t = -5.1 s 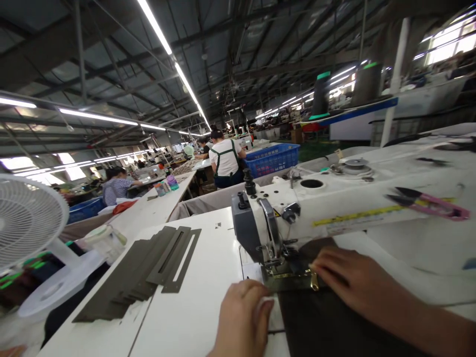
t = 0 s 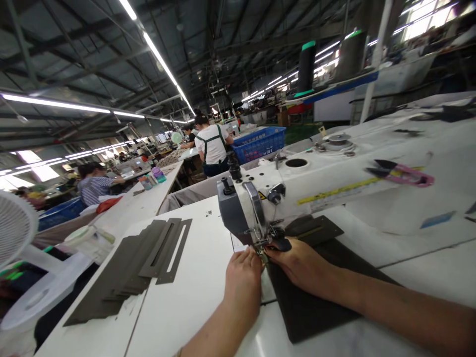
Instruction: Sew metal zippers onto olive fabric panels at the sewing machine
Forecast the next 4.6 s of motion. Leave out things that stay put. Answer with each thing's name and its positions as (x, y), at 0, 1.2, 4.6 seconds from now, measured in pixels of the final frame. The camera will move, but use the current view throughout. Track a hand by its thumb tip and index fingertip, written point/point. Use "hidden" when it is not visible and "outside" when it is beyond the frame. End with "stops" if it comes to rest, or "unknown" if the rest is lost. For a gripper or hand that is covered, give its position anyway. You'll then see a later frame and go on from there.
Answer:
olive fabric panel with metal zipper: (316, 288) (313, 268) (372, 299)
slotted olive zipper trim strip: (175, 250) (175, 250) (212, 317)
left hand: (260, 259)/(264, 264) (257, 260)/(262, 257) outside
right hand: (273, 256)/(259, 258) (272, 254)/(260, 258) outside/(475, 353)

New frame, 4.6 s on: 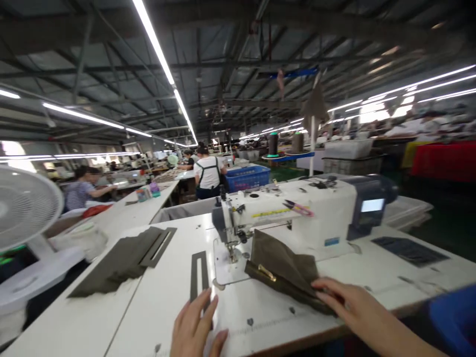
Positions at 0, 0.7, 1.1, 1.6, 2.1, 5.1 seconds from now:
olive fabric panel with metal zipper: (284, 270) (271, 279) (298, 301) (262, 298) (274, 299) (240, 296)
left hand: (215, 329)/(216, 300) (256, 297)/(258, 296) (259, 293)/(264, 297) (235, 326)/(236, 301) (264, 343)/(249, 277) unknown
right hand: (325, 292)/(318, 291) (279, 297)/(278, 307) (287, 267)/(301, 271) (256, 262)/(257, 258) (269, 260)/(274, 261) (259, 275)/(258, 270)

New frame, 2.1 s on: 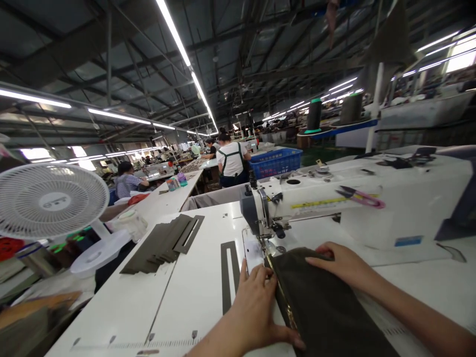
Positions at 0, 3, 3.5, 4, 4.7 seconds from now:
olive fabric panel with metal zipper: (320, 302) (277, 294) (299, 303) (320, 291) (313, 306)
right hand: (309, 255)/(315, 256) (301, 275)/(297, 267) (340, 291)/(345, 302) (278, 317)/(272, 301) (298, 280)/(282, 260)

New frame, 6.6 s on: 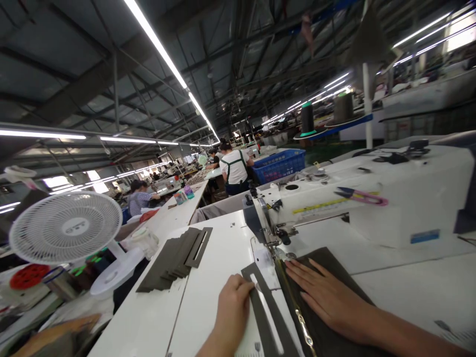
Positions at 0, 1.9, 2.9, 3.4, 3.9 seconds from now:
olive fabric panel with metal zipper: (324, 302) (326, 278) (306, 262) (307, 262) (309, 265)
slotted olive zipper trim strip: (268, 312) (299, 265) (275, 257) (277, 256) (282, 264)
left hand: (247, 290)/(259, 287) (278, 281)/(284, 275) (277, 262)/(283, 266) stops
right hand: (300, 294)/(283, 272) (294, 281)/(283, 260) (301, 280)/(279, 260) (301, 278)/(276, 259) (299, 274)/(276, 259)

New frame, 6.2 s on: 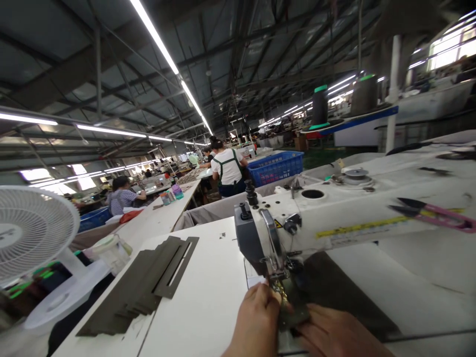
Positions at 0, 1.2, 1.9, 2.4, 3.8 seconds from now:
olive fabric panel with metal zipper: (327, 293) (329, 305) (323, 297) (326, 297) (314, 280)
slotted olive zipper trim strip: (290, 297) (302, 312) (294, 316) (296, 314) (285, 292)
left hand: (279, 312)/(285, 304) (293, 334)/(302, 334) (283, 352)/(296, 323) (292, 330)/(298, 331) (277, 301)/(282, 299)

